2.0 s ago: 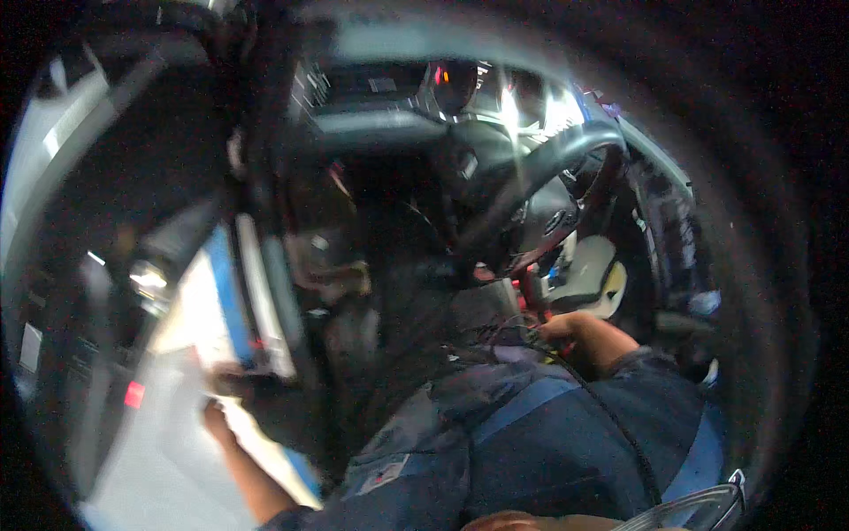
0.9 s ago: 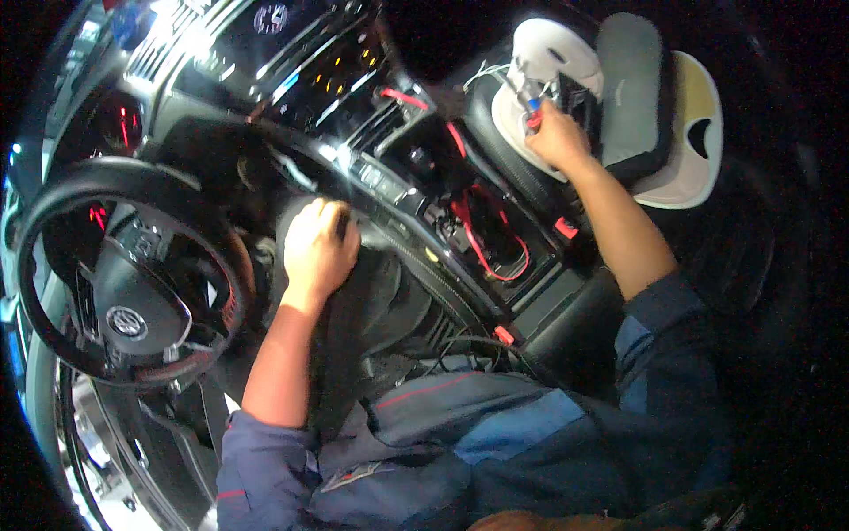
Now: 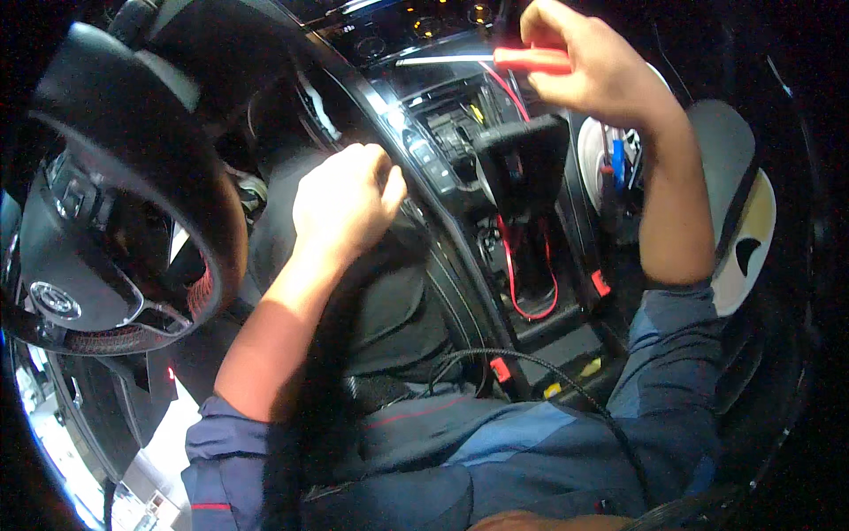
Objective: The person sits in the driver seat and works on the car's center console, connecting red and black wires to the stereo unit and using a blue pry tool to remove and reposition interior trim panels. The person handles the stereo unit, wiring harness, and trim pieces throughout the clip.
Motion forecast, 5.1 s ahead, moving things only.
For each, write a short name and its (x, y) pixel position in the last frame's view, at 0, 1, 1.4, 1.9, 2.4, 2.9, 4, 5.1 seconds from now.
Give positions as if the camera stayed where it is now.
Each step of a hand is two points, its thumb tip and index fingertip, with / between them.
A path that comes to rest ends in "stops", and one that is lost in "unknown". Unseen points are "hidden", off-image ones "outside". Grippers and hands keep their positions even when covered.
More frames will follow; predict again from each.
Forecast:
red-handled screwdriver: (511, 60) (446, 93) (439, 87) (434, 88) (430, 88) hidden hidden hidden
left hand: (398, 173)/(379, 174) (389, 187)/(377, 189) (386, 183)/(377, 184) (386, 183)/(373, 189) (382, 182)/(368, 187) (399, 194)/(389, 194) (366, 93)/(386, 99) (360, 97)/(389, 106)
right hand: (542, 65)/(527, 42) (454, 107)/(454, 92) (441, 103)/(451, 91) (451, 118)/(438, 107) (433, 116)/(432, 108) (411, 114)/(421, 107) (404, 104)/(402, 105) (425, 130)/(429, 120)

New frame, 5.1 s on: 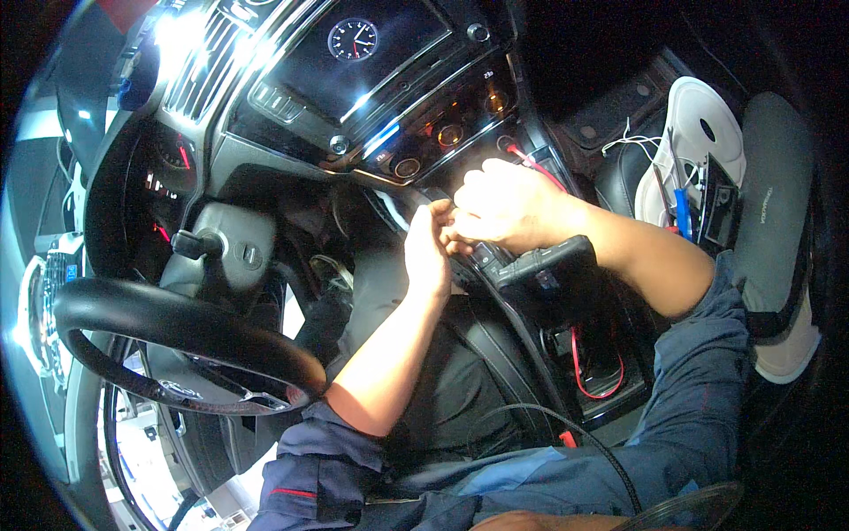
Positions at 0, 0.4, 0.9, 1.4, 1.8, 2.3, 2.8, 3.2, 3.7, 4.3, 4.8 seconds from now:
red-handled screwdriver: hidden hidden (516, 170) (491, 173) (482, 174) (484, 171) (479, 174) (471, 192) (476, 182) stops
left hand: (417, 205)/(449, 202) (422, 202)/(452, 201) (431, 202)/(455, 205) (441, 201)/(459, 204) stops
right hand: (472, 238)/(476, 226) (482, 227)/(476, 215) (526, 167)/(525, 151) (504, 186)/(510, 178) (495, 185)/(497, 175) (496, 184)/(503, 176) (491, 194)/(500, 183) (487, 219)/(486, 212) (496, 210)/(495, 203) (480, 213)/(476, 200) (486, 216)/(483, 206)

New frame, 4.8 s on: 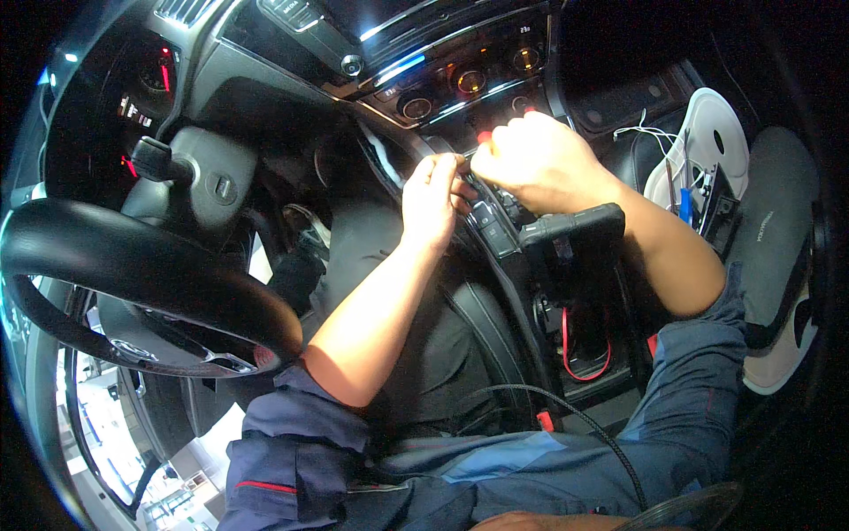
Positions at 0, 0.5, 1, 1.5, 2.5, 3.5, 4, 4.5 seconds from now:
left hand: (444, 153)/(463, 162) (447, 153)/(465, 163) (448, 150)/(464, 160) (442, 152)/(463, 163) (442, 154)/(463, 166) (459, 137)/(473, 143) (476, 119)/(487, 131) (465, 113)/(490, 125)
right hand: (495, 175)/(492, 163) (488, 186)/(486, 172) (499, 168)/(498, 158) (486, 182)/(478, 172) (478, 184)/(480, 175) (491, 167)/(487, 151) (487, 184)/(479, 176) (487, 178)/(487, 170)

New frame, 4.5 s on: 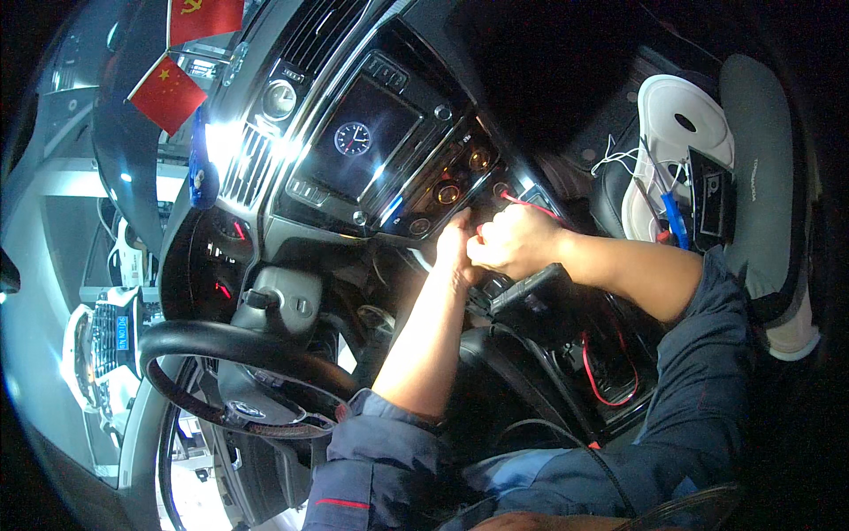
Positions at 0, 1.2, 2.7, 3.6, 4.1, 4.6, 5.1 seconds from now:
red-handled screwdriver: hidden hidden (504, 222) (530, 161) (530, 155) (537, 143) (691, 115)
left hand: (468, 207)/(491, 210) (470, 207)/(492, 208) (468, 206)/(487, 201) (505, 238)/(481, 225) (501, 244)/(477, 216) (488, 239)/(475, 226) (480, 225)/(479, 226)
right hand: (492, 258)/(491, 251) (491, 251)/(483, 244) (500, 231)/(510, 224) (530, 149)/(535, 149) (534, 143)/(538, 146) (530, 125)/(538, 134) (699, 118)/(703, 123)

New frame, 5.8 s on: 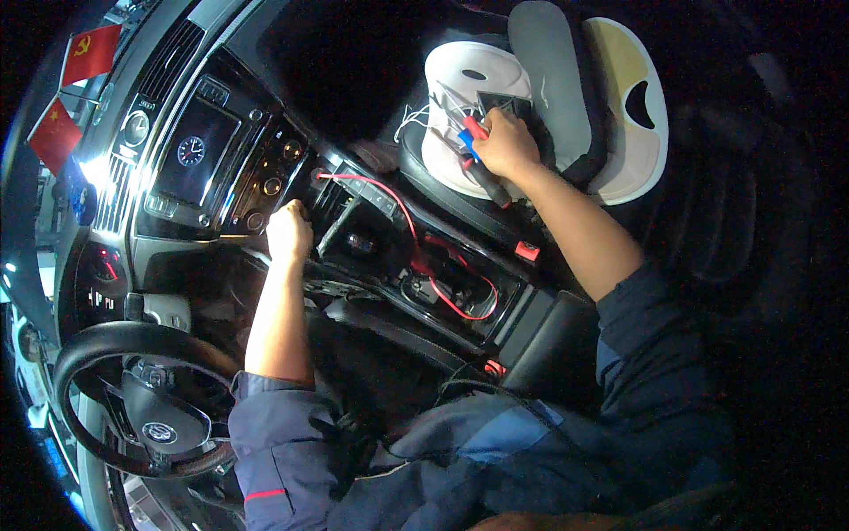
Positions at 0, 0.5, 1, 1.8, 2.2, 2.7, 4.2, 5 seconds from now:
red-handled screwdriver: (472, 127) (472, 125) (488, 111) stops
left hand: (301, 222)/(301, 216) (298, 221)/(301, 212) (379, 228)/(382, 217) (462, 186)/(450, 171) (471, 184)/(472, 174) (477, 172)/(475, 167) (312, 352)/(301, 361) (317, 225)/(311, 220)
right hand: (479, 139)/(488, 127) (474, 135)/(489, 124) (474, 93)/(488, 96) (495, 155)/(494, 146) (494, 132)/(500, 128) (500, 93)/(505, 93) (386, 145)/(389, 139) (323, 217)/(323, 210)

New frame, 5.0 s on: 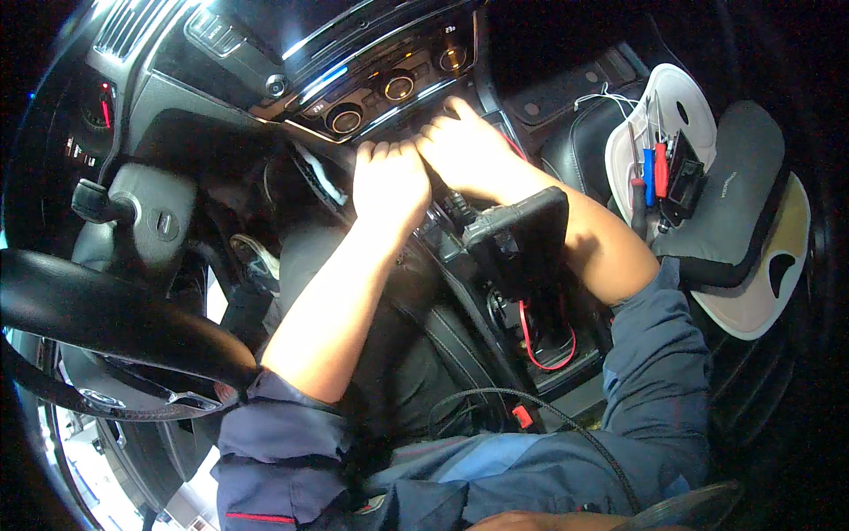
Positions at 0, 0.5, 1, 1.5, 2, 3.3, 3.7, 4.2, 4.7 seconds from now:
black console storage tray with chrome trim: (418, 126) (408, 128) (406, 130) (407, 132) (405, 128) (381, 139) (411, 144) (450, 112) (473, 86)
red charging cable: (523, 308) (523, 308) (523, 308) (523, 308) (523, 308) (523, 308) (530, 235) (537, 218) (539, 211)
left hand: (412, 163)/(407, 152) (411, 162)/(405, 150) (413, 164)/(408, 146) (440, 154)/(430, 151) (433, 160)/(428, 161) (392, 180)/(385, 167) (413, 207)/(417, 187) (392, 156)/(354, 134) (417, 86)/(400, 76)
right hand: (427, 158)/(429, 149) (427, 151)/(429, 139) (434, 120)/(429, 107) (433, 121)/(430, 110) (434, 123)/(429, 110) (422, 103)/(430, 105) (440, 129)/(428, 122) (505, 82)/(490, 88) (523, 74)/(492, 79)

